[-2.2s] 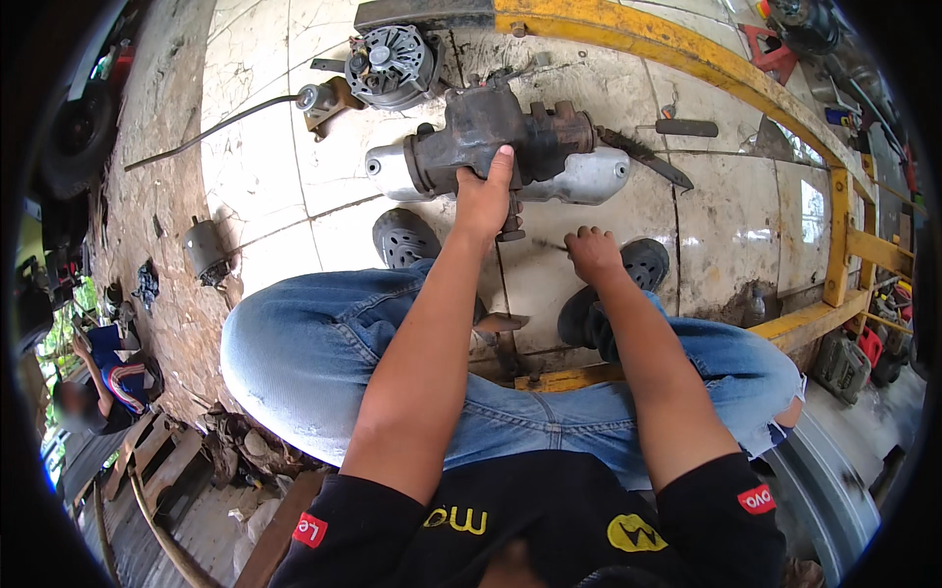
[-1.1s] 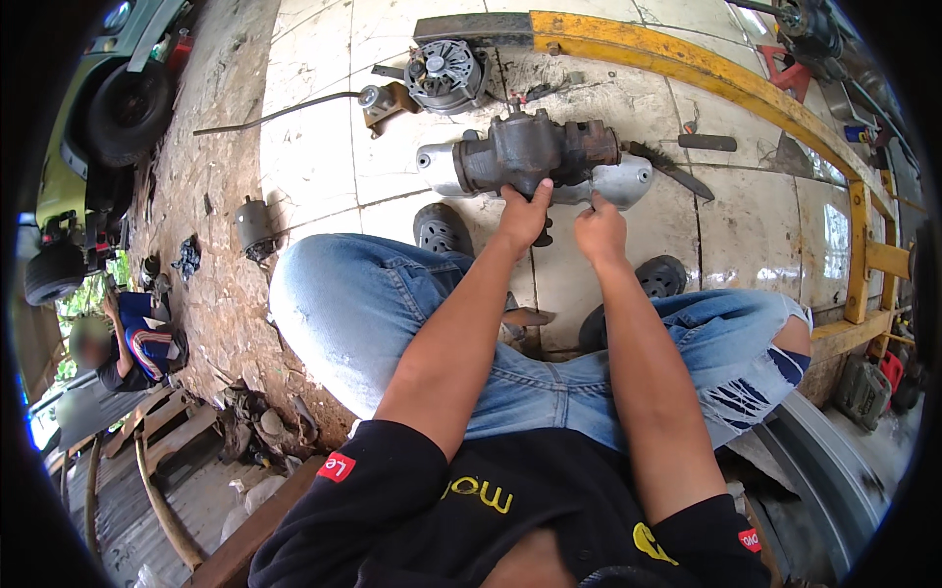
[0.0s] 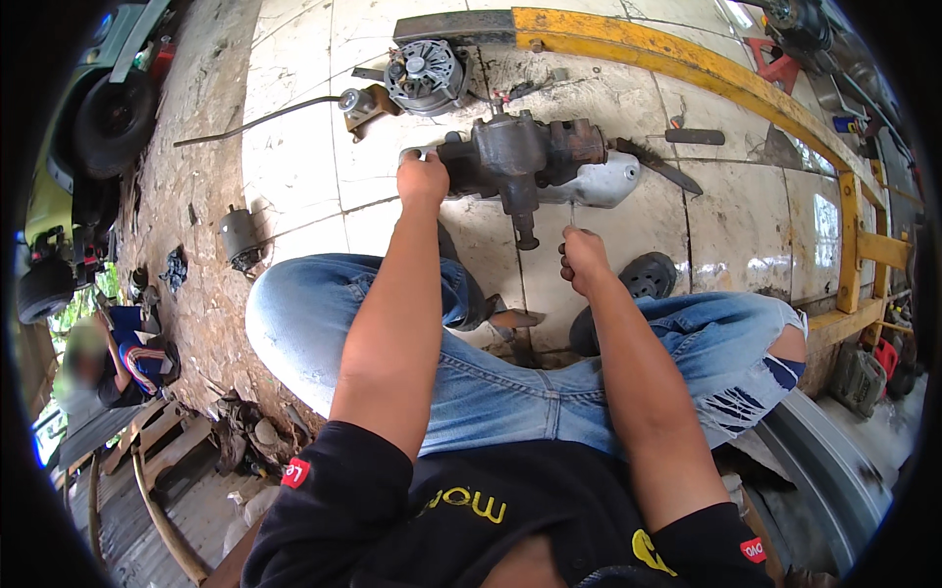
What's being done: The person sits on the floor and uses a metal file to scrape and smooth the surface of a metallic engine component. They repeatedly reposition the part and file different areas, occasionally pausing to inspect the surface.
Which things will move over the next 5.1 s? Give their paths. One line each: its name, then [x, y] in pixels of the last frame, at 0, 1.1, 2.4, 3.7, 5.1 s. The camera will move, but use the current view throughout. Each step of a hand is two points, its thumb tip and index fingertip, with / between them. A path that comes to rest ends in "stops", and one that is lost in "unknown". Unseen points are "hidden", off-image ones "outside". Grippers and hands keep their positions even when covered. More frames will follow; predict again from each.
thin metal file: [573, 219] [580, 206] [585, 189] [581, 191] [575, 179]
left hand: [430, 151]/[418, 152] [449, 154]/[440, 159] stops
right hand: [567, 233]/[560, 234] [577, 234]/[579, 209] [587, 222]/[589, 201] [590, 220]/[588, 195] [594, 205]/[585, 183]

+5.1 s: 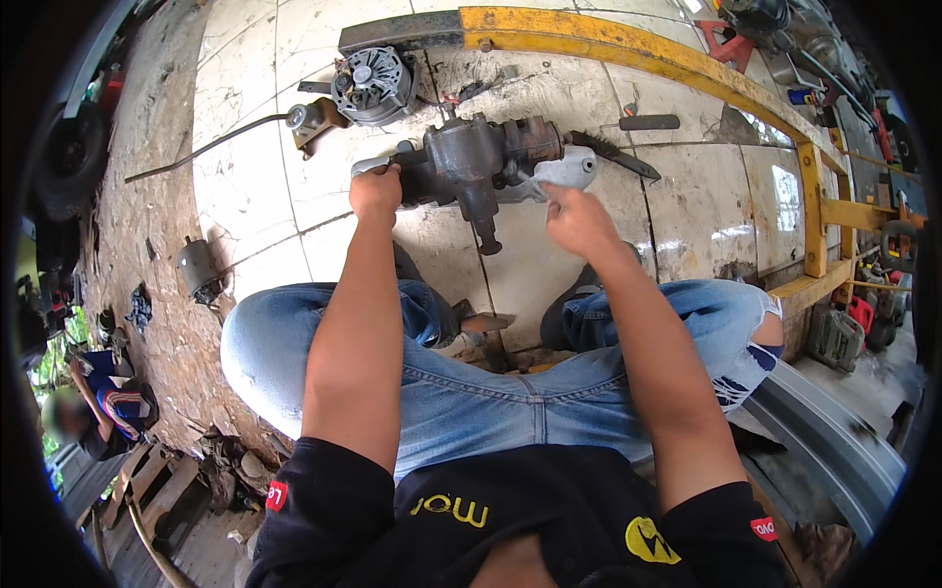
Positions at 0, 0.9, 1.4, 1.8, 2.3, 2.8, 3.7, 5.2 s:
thin metal file: [533, 179] [542, 208] [551, 179] [541, 132] [575, 138] [471, 211] [538, 197] [631, 207]
right hand: [554, 204]/[543, 182] [576, 217]/[551, 195] [591, 201]/[564, 172] [579, 156]/[551, 130] [602, 165]/[571, 133] [532, 240]/[491, 216] [581, 209]/[548, 193] [645, 195]/[642, 193]

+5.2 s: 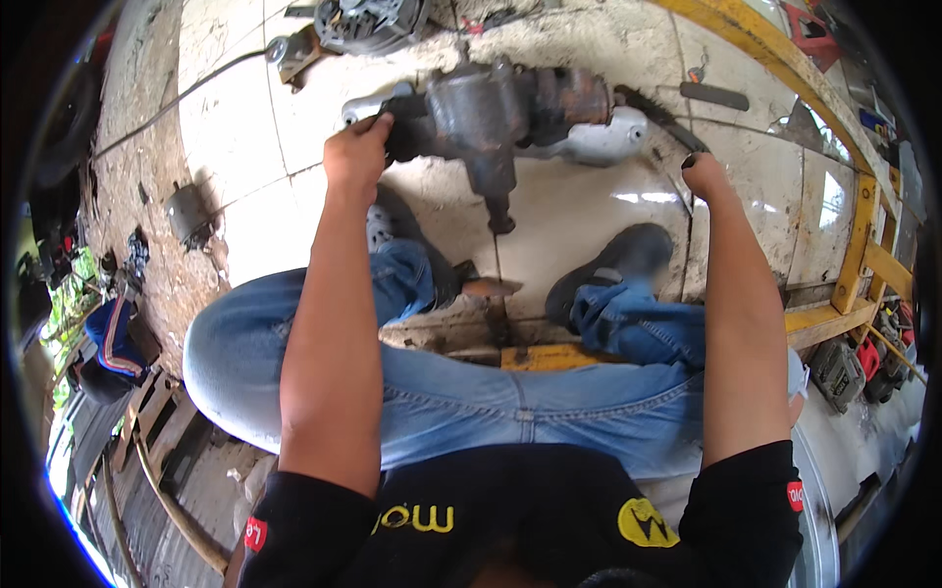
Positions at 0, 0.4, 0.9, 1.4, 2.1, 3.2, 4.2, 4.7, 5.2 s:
dark metal steering gearbox: [478, 115] [492, 108] [492, 111] [487, 114] [494, 107] stops
folded brown sandpaper: [490, 287] [490, 287] [556, 186] stops
wide-blade metal scraper: [468, 275] [468, 275] [468, 275] [463, 283] [560, 203] [567, 134] [571, 136] stops
left hand: [391, 118]/[380, 121] [399, 113]/[389, 114] [397, 114]/[385, 116] [397, 121]/[386, 123] [399, 111]/[393, 113] stops
right hand: [690, 170]/[686, 164] [518, 273]/[526, 264] [574, 201]/[575, 203] [471, 307]/[486, 271] [560, 215]/[566, 190] [572, 140]/[584, 135] [572, 134]/[594, 94] [571, 150]/[594, 110] [571, 148]/[592, 107]

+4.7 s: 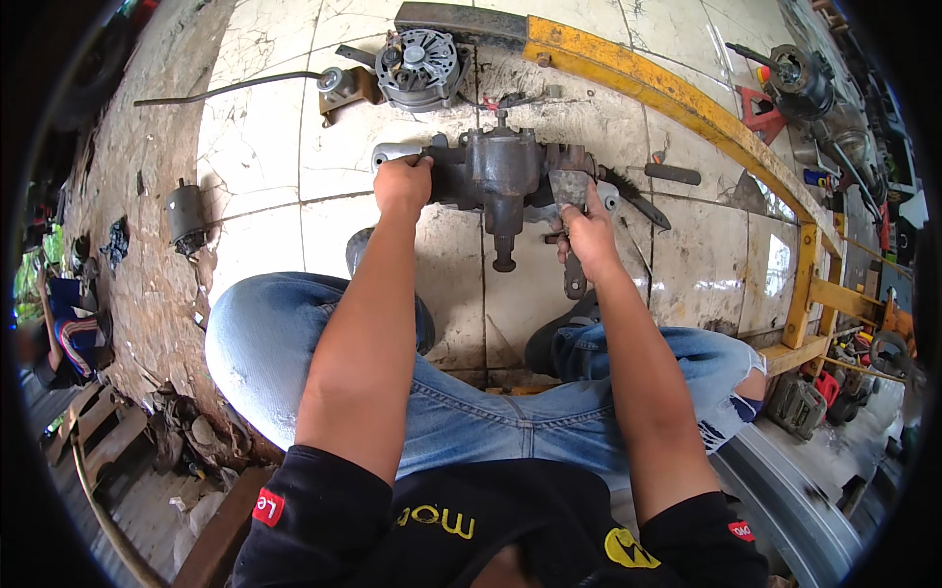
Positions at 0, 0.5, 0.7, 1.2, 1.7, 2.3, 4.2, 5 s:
wide-blade metal scraper: [571, 200] [569, 197] [570, 185] [563, 171] [560, 187] [578, 201] [612, 204] [583, 186]
right hand: [566, 207]/[583, 179] [565, 206]/[582, 177] [568, 193]/[587, 167] [560, 173]/[571, 151] [558, 190]/[577, 164] [565, 207]/[588, 179] [597, 181]/[601, 179] [590, 185]/[598, 178]

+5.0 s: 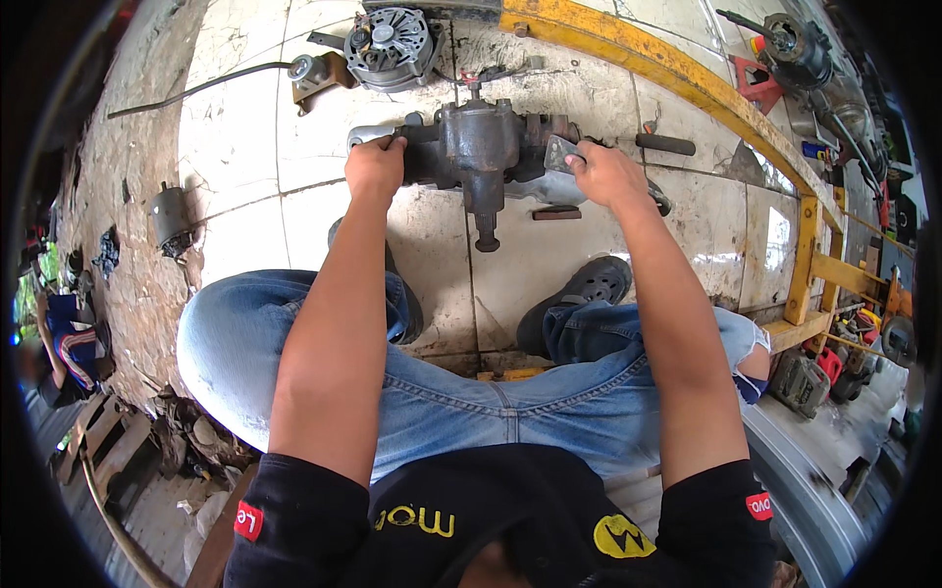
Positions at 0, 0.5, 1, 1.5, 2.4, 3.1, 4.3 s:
dark metal steering gearbox: [480, 141] [484, 140] [480, 145] [479, 143] [463, 142] [462, 150] [485, 142]
wide-blade metal scraper: [570, 157] [585, 153] [569, 161] [564, 165] [565, 166] [564, 175] [604, 176]
right hand: [577, 157]/[586, 149] [583, 158]/[591, 157] [575, 163]/[581, 162] [573, 168]/[580, 164] [565, 170]/[570, 171] [570, 180]/[572, 184] [620, 189]/[617, 178]

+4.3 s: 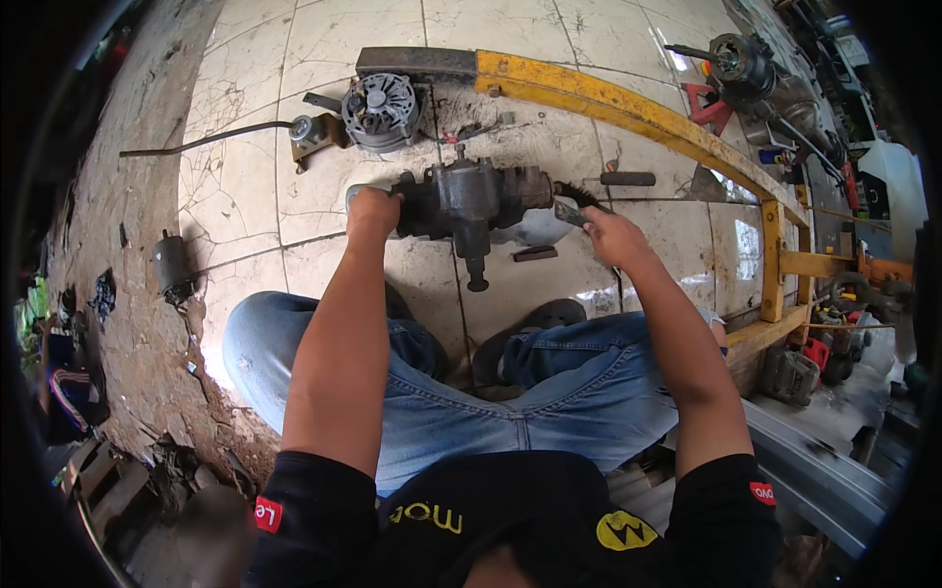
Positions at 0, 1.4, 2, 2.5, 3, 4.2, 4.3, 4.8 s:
wide-blade metal scraper: [574, 216] [574, 209] [541, 214] [548, 213] [549, 213] [548, 204] stops
right hand: [590, 226]/[586, 216] [576, 215]/[579, 213] [537, 219]/[551, 220] [542, 215]/[555, 219] [539, 218]/[549, 225] [543, 209]/[554, 207] [540, 208]/[551, 209] [538, 210]/[549, 214]

